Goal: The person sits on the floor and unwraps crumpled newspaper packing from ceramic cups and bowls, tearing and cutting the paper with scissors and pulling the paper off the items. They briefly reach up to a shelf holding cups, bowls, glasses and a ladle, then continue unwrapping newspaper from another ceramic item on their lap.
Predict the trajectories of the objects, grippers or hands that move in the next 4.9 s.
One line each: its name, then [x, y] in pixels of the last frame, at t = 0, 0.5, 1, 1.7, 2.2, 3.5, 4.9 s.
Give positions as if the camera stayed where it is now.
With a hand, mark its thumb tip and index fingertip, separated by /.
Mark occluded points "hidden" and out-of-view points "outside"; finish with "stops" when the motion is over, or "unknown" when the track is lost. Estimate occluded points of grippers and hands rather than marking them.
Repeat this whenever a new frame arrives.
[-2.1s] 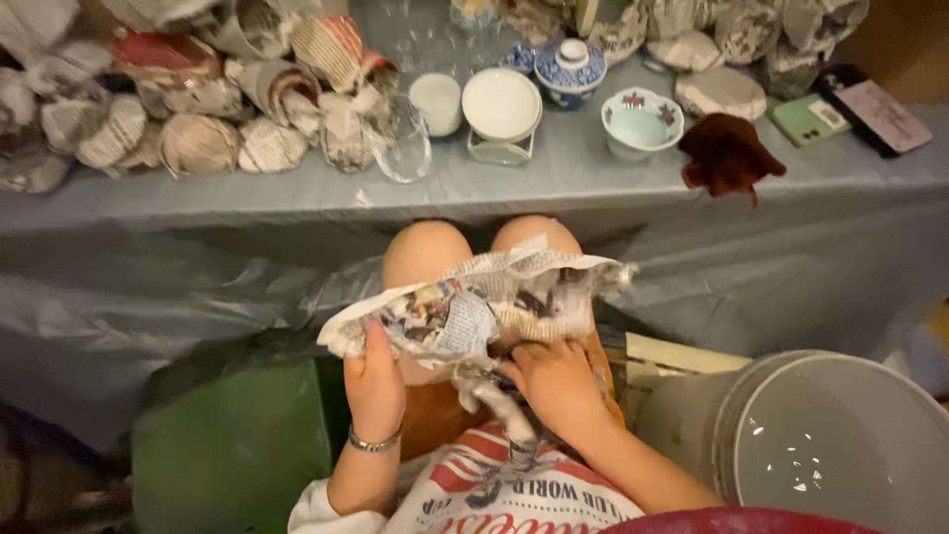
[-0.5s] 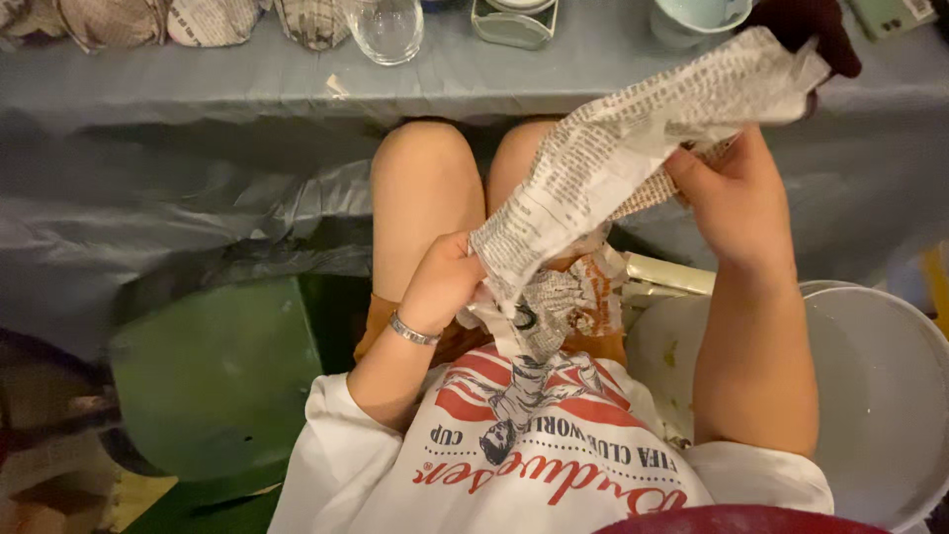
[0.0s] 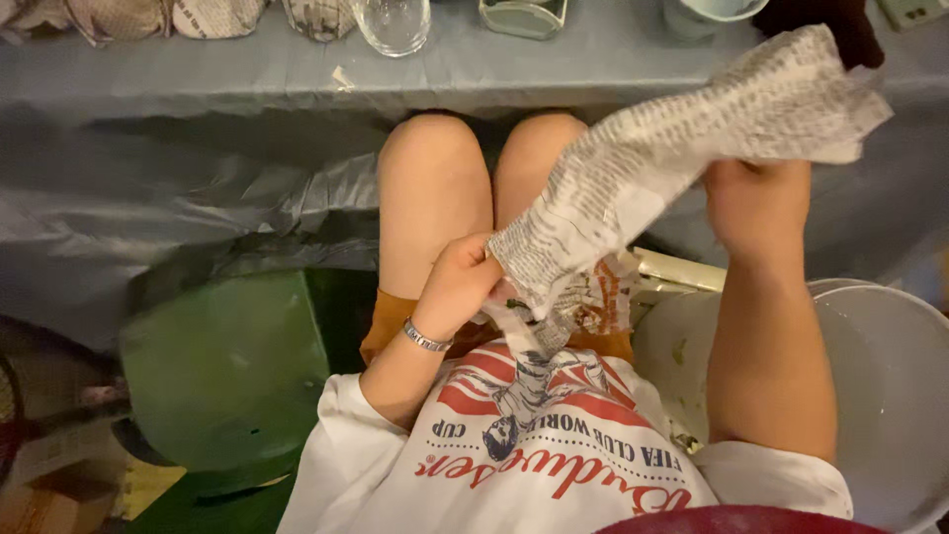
newspaper sheet with colour photos: [667, 148] [698, 130] [721, 110] [793, 125] [755, 169] [602, 189] [663, 226]
small piece of clear tape: hidden hidden [529, 228] [382, 110] [339, 73] [327, 90] [327, 90]
left hand: [509, 258]/[517, 265] [530, 274]/[529, 221] [521, 256]/[517, 198] [366, 130]/[363, 100] [327, 92]/[293, 26] [507, 250]/[498, 196] [523, 267]/[495, 192]
right hand: [709, 145]/[708, 121] [748, 123]/[749, 117] [771, 101]/[793, 70] [831, 93]/[850, 64] [812, 119]/[807, 96] [685, 175]/[717, 134] [588, 244]/[585, 208]

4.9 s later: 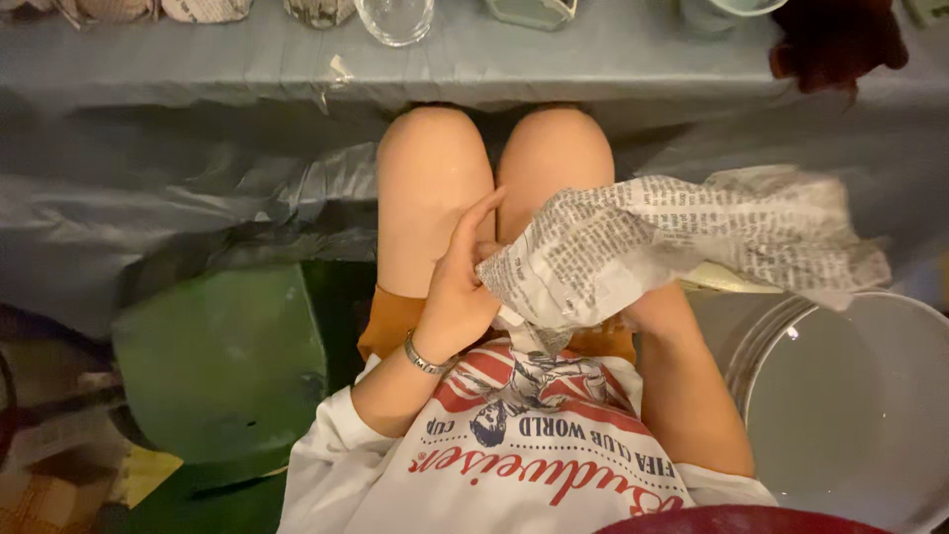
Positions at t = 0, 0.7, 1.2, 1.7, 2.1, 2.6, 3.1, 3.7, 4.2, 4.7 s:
newspaper sheet with colour photos: [667, 237] [618, 182] [628, 190] [631, 197] [639, 229] [613, 189] [603, 200] [552, 204] [559, 198] [554, 183]
left hand: [524, 274]/[499, 196] [503, 262]/[503, 221] [512, 288]/[514, 234] [507, 283]/[509, 228] [504, 274]/[518, 243] [488, 251]/[489, 229] [497, 292]/[523, 283] [506, 261]/[517, 247] [497, 269]/[492, 258] [523, 243]/[500, 240]
right hand: [591, 251]/[589, 214] [590, 245]/[581, 236] [604, 233]/[599, 222] [629, 229]/[616, 227] [611, 234]/[607, 226] [599, 232]/[606, 246] [606, 226]/[609, 211] [619, 241]/[604, 207] [604, 288]/[590, 246] [611, 217]/[610, 207]

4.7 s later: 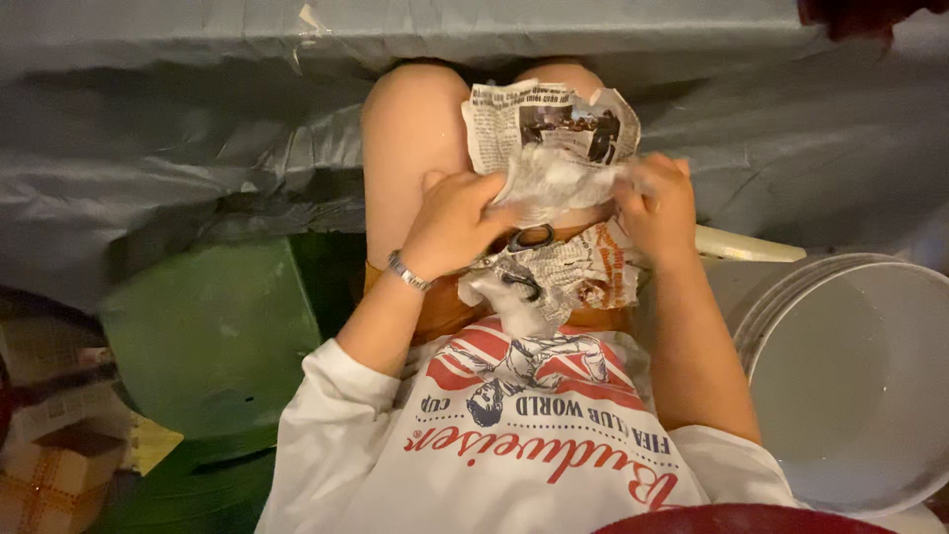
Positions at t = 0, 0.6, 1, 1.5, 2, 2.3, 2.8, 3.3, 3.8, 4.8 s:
newspaper sheet with colour photos: [552, 148] [572, 136] [578, 133] [565, 142] [556, 149] [564, 154] [570, 148] [571, 143] [579, 164] [607, 65]
left hand: [518, 214]/[494, 211] [511, 117]/[489, 73] [515, 103]/[521, 68] [560, 217]/[593, 199] [526, 215]/[558, 205] [521, 173]/[519, 176] [534, 152]/[537, 116] [563, 200]/[564, 123] [544, 165]/[541, 152] [518, 49]/[523, 27]
right hand: [612, 184]/[610, 173] [617, 133]/[630, 156] [616, 135]/[637, 123] [622, 217]/[638, 209] [621, 222]/[595, 200] [596, 177]/[597, 167] [588, 138]/[615, 130] [595, 194]/[603, 139] [623, 139]/[624, 120] [668, 62]/[664, 48]

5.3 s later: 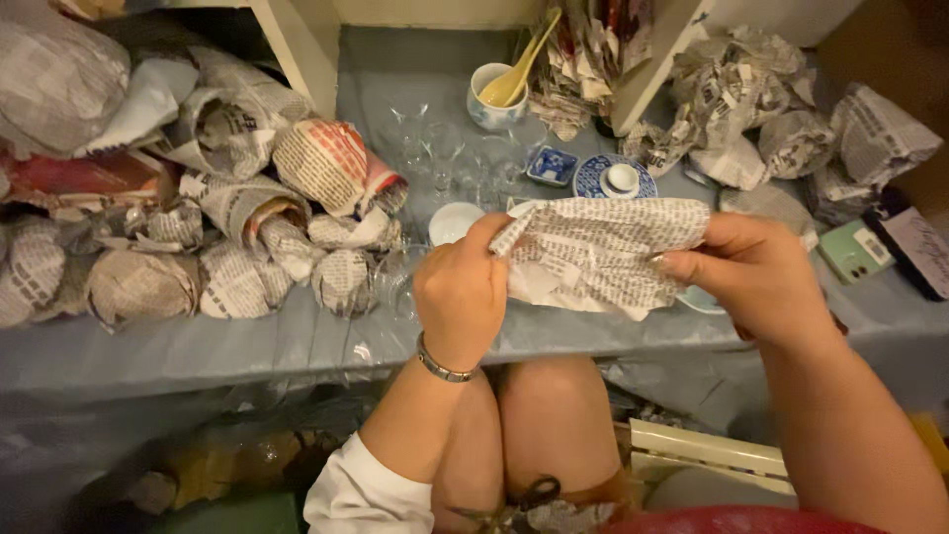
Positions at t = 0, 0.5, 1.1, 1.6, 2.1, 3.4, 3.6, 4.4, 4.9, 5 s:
newspaper sheet with colour photos: [601, 252] [691, 48] outside outside [613, 8] [582, 1] outside hidden hidden hidden
left hand: [499, 251]/[504, 216] [510, 270]/[488, 228] [626, 280]/[633, 277] [644, 317]/[641, 310] [643, 321]/[638, 313] [649, 317]/[639, 314] [647, 318]/[636, 310] [646, 320]/[635, 310] [634, 321]/[626, 312] [629, 317]/[622, 311]
right hand: [663, 268]/[653, 244] [701, 135]/[717, 114] [599, 38]/outside outside [595, 23]/[596, 69] [562, 20]/[589, 10] [552, 39]/outside [526, 79]/[532, 73] [527, 74]/[545, 20] [535, 69]/[553, 8]

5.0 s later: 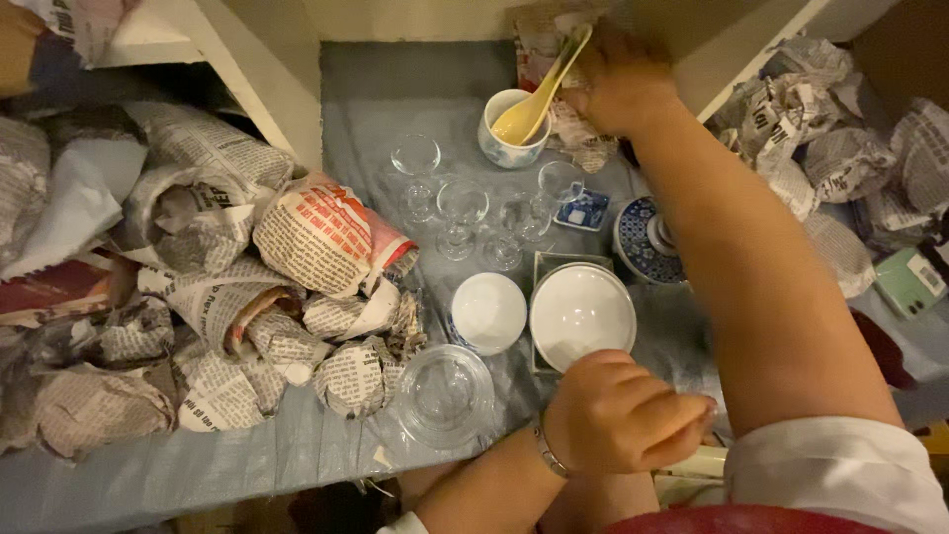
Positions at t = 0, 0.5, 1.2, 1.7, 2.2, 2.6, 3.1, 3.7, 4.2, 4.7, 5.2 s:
newspaper sheet with colour photos: hidden [598, 30] [602, 26] [612, 78] [612, 78] [612, 78] hidden hidden hidden hidden hidden
crumpled newspaper wrapping: [786, 116] [786, 116] [786, 116] [786, 116] [786, 116] [786, 116] [800, 172] outside outside outside outside
left hand: [700, 414]/[693, 409] [683, 407]/[688, 402] [676, 400]/[675, 396] [681, 409]/[680, 407] [705, 480]/[704, 476] [593, 517]/[592, 510] [550, 501]/[557, 495] outside/[558, 521] outside outside outside
right hand: [551, 93]/[569, 21] [573, 87]/[522, 56] [555, 91]/[527, 39] [685, 142]/[674, 98] [757, 226]/[745, 179] [678, 209]/[674, 174] [803, 220]/[814, 198] outside outside outside/[661, 533] [669, 506]/[657, 506]

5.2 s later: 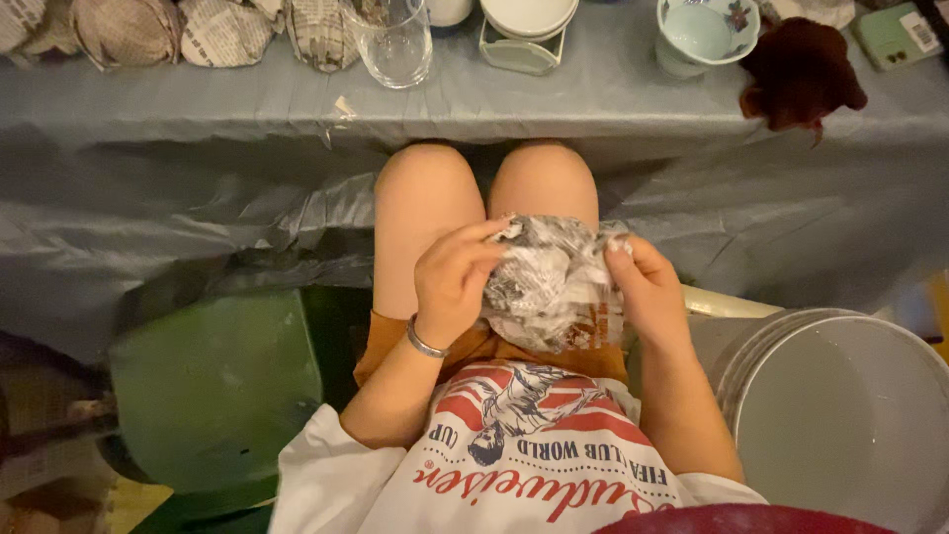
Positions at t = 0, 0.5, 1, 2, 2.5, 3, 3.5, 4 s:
crumpled newspaper wrapping: [546, 274] [539, 285] [563, 273] [539, 264] [549, 305] [553, 295] [491, 253] [442, 243]
black-handled scissors: [503, 319] [503, 319] [503, 319] [503, 319] [503, 319] [503, 319] [503, 319] [470, 310]
left hand: [491, 250]/[496, 243] [511, 239]/[512, 235] [537, 271]/[516, 211] [552, 270]/[571, 230] [525, 247]/[523, 234] [514, 241]/[514, 236] [418, 226]/[413, 205] [358, 236]/[352, 210]
right hand: [615, 254]/[605, 259] [569, 300]/[585, 231] [602, 251]/[607, 223] [592, 259]/[592, 241] [559, 307]/[574, 228] [587, 274]/[570, 249] [585, 273]/[587, 257] [525, 327]/[528, 281]

